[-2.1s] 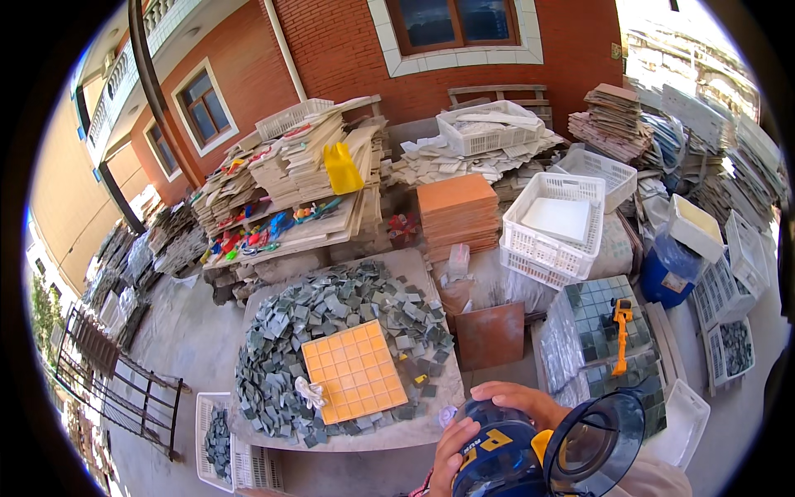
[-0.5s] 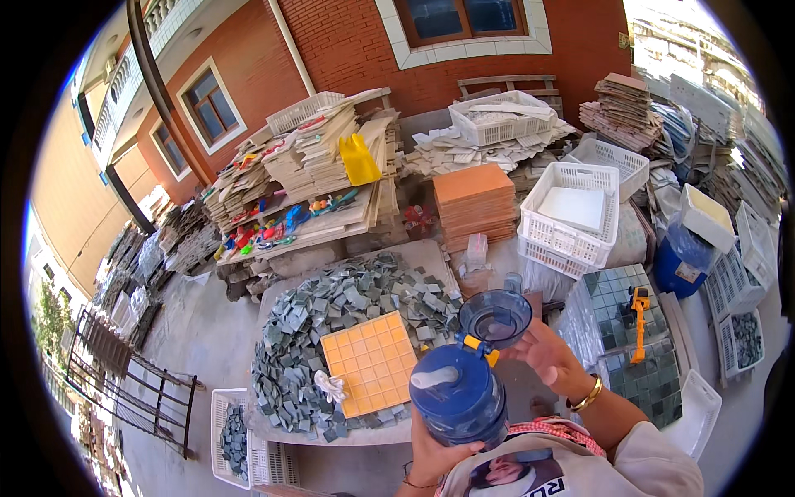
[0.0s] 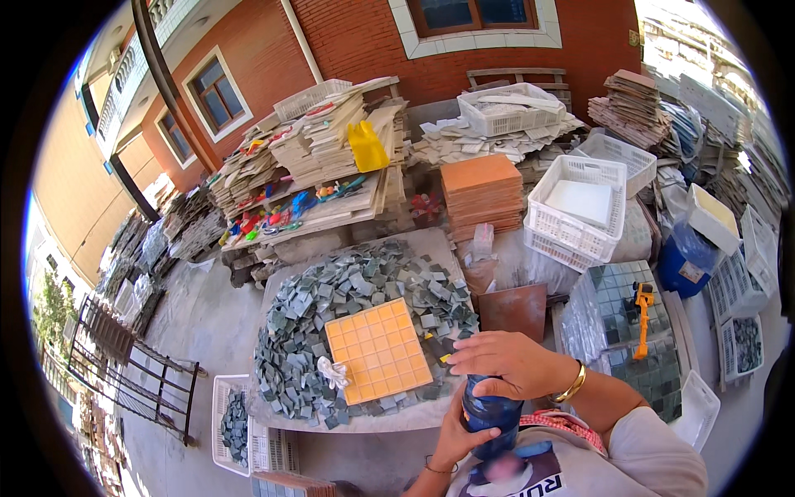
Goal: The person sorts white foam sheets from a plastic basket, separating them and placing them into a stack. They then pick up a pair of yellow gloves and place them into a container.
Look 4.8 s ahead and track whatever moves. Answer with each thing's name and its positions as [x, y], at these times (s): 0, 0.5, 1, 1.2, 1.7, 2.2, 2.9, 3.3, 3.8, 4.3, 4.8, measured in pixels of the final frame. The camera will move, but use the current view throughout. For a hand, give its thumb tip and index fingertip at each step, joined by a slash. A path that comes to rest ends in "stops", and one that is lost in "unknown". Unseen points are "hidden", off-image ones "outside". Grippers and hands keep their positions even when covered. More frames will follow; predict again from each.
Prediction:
blue water bottle: [492, 410] [494, 401] [482, 270] [454, 241] [431, 239] stops
reddish-brown patterned tile mold: [512, 312] [512, 312] [512, 312] [512, 312] [512, 312] [512, 312] [512, 312] [512, 312] [512, 312] [517, 338] [517, 296]
left hand: [499, 430]/[472, 383] [490, 432]/[476, 384] [449, 430]/[446, 419] [460, 374]/[456, 369] [457, 342]/[454, 342] [473, 379]/[470, 377] [498, 374]/[494, 375] [501, 340]/[497, 343] [515, 316]/[508, 302] [513, 343]/[513, 346] [508, 308]/[515, 306]
right hand: [481, 394]/[463, 364] [508, 406]/[488, 356] [473, 268]/[470, 244] [450, 244]/[448, 224] [429, 247]/[431, 225] [541, 358]/[543, 357] [551, 315]/[551, 311] [575, 299]/[575, 296] [573, 337]/[571, 337] [563, 343]/[562, 342] [563, 290]/[547, 311]

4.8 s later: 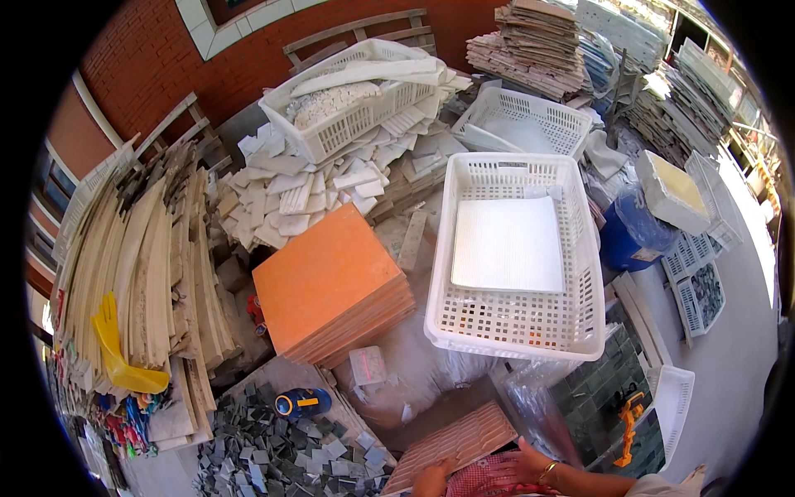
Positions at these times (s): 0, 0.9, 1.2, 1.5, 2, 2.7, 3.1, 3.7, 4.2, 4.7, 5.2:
reddish-brown patterned tile mold: [450, 447] [531, 466] [622, 282] [648, 266] [606, 269] [612, 250] [599, 260] [608, 288] stops
stack of white sheets: [507, 244] [507, 244] [507, 244] [507, 244] [507, 244] [507, 244] [507, 244] [507, 244] [507, 244] [502, 242] [514, 269]
left hand: [445, 470]/[451, 459] outside [356, 491]/[363, 475] [430, 451]/[428, 443] [496, 327]/[488, 328] [510, 299]/[502, 303] [493, 314]/[486, 319] [429, 386]/[426, 389] [411, 408]/[409, 412] [396, 420]/[395, 425] [381, 445]/[379, 448]
right hand: [516, 441]/[497, 458] [617, 474]/[601, 466] [691, 395]/[686, 364] [674, 327]/[670, 311] [618, 298]/[618, 293] [606, 260]/[599, 250] [597, 284]/[588, 282] [587, 298]/[588, 296] [550, 292]/[565, 283] [532, 286]/[555, 287] [547, 321]/[565, 315]

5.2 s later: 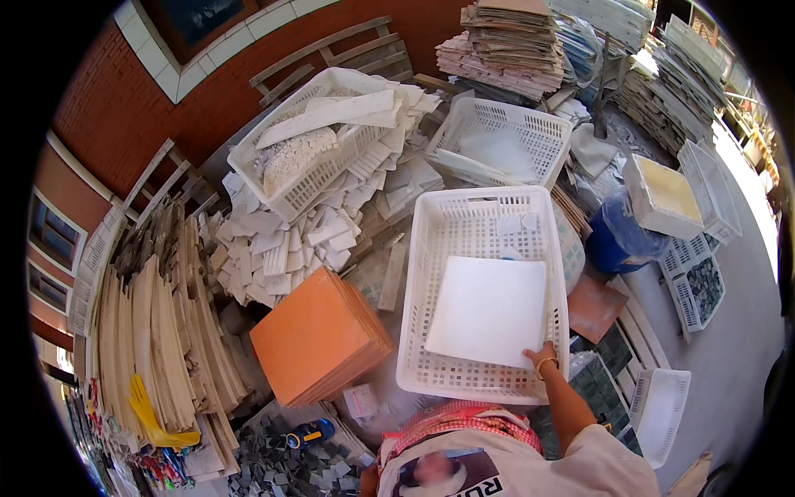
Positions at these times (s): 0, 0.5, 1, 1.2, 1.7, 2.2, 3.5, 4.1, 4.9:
left hand: [382, 465]/[381, 466] [383, 457]/[385, 455] [387, 463]/[386, 461] [389, 460]/[386, 460] [389, 459]/[387, 456] [386, 471]/[385, 469] [398, 481]/[396, 481] [405, 488]/[402, 485] [377, 430]/[377, 425]
right hand: [525, 354]/[544, 345] [510, 365]/[508, 339] [512, 353]/[508, 344] [514, 340]/[509, 338] [502, 364]/[500, 343] [503, 362]/[500, 338] [446, 350]/[442, 334] [441, 344]/[437, 338] [458, 343]/[455, 336]

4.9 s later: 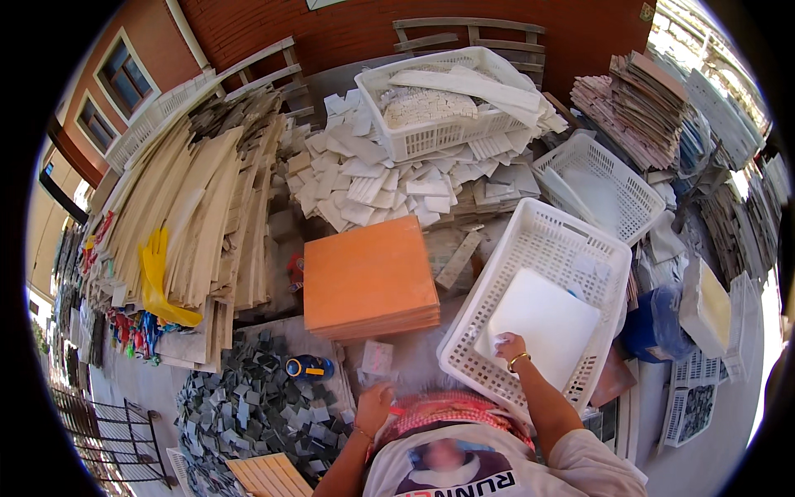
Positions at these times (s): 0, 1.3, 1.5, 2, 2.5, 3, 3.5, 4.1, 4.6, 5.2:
thin bunch of white sheets: hidden [541, 325] [545, 321] [586, 295] [517, 320] [393, 242] [365, 277] [455, 317] [486, 320] [529, 286]
left hand: [391, 393]/[392, 388] [489, 364]/[488, 354] [489, 371]/[490, 361] [534, 325]/[540, 338] [478, 336]/[488, 326] [327, 292]/[341, 272] [302, 335]/[323, 311] [405, 340]/[414, 321] [477, 328]/[486, 328] [433, 345]/[440, 339]
right hand: [496, 346]/[495, 339] [489, 352]/[497, 355] [498, 349]/[506, 352] [579, 351]/[586, 350] [470, 413]/[479, 399] [516, 376]/[525, 368] [488, 331]/[483, 326] [521, 353]/[532, 340] [505, 390]/[508, 369] [579, 365]/[576, 345]

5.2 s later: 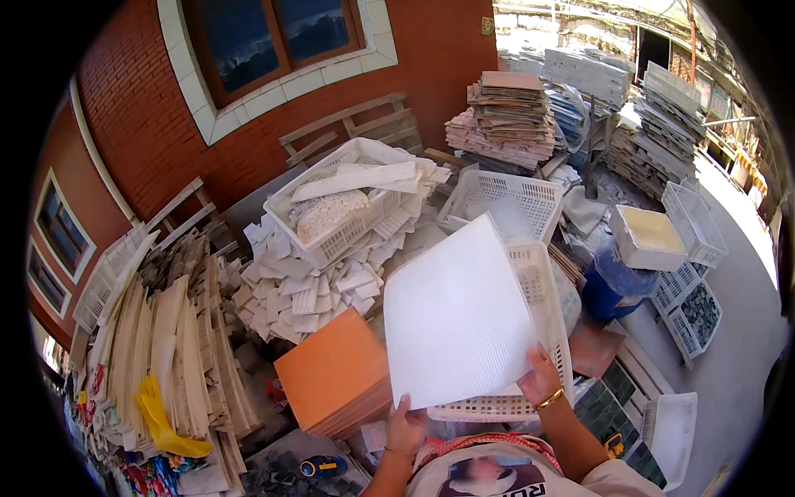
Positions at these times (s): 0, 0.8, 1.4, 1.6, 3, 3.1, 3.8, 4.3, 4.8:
thin bunch of white sheets: [457, 317] [466, 378] [440, 349] [424, 352] [447, 315] [445, 316] [463, 359] [461, 362] [444, 359]
left hand: [407, 398]/[412, 391] [419, 401]/[418, 391] [419, 400]/[413, 400] [434, 401]/[424, 398] [471, 383]/[469, 361] [470, 383]/[469, 361] [402, 376]/[404, 357] [403, 363]/[426, 347] [393, 368]/[398, 350]
right hand: [530, 351]/[520, 338] [514, 395]/[509, 399] [486, 375]/[490, 372] [457, 381]/[463, 376] [447, 365]/[455, 343] [449, 362]/[458, 342] [518, 368]/[503, 354] [515, 355]/[495, 345] [501, 349]/[490, 342]

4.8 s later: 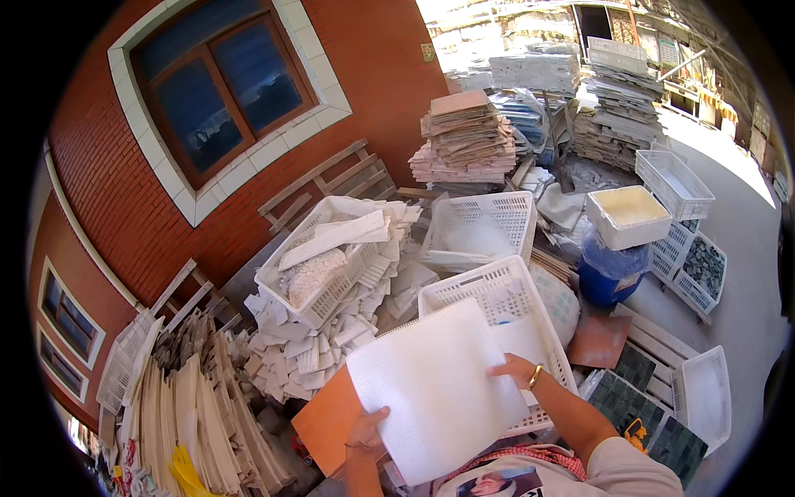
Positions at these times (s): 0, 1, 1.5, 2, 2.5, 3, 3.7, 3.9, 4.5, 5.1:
thin bunch of white sheets: [436, 390] [441, 382] [447, 361] [436, 382] [426, 392] [394, 398] [413, 379] [424, 386] [404, 389] [442, 376]
left hand: [388, 407]/[393, 391] [387, 406]/[392, 395] [357, 385]/[322, 371] [388, 405]/[402, 388] [396, 400]/[414, 383] [343, 411]/[337, 409] [362, 410]/[354, 392] [376, 415]/[370, 398] [373, 411]/[352, 413] [388, 406]/[378, 385]
right hand: [489, 370]/[480, 365] [514, 353]/[526, 295] [493, 348]/[488, 341] [496, 343]/[482, 343] [447, 381]/[431, 381] [430, 374]/[438, 373] [483, 386]/[471, 371] [493, 383]/[481, 367] [459, 378]/[463, 358] [498, 347]/[501, 339]

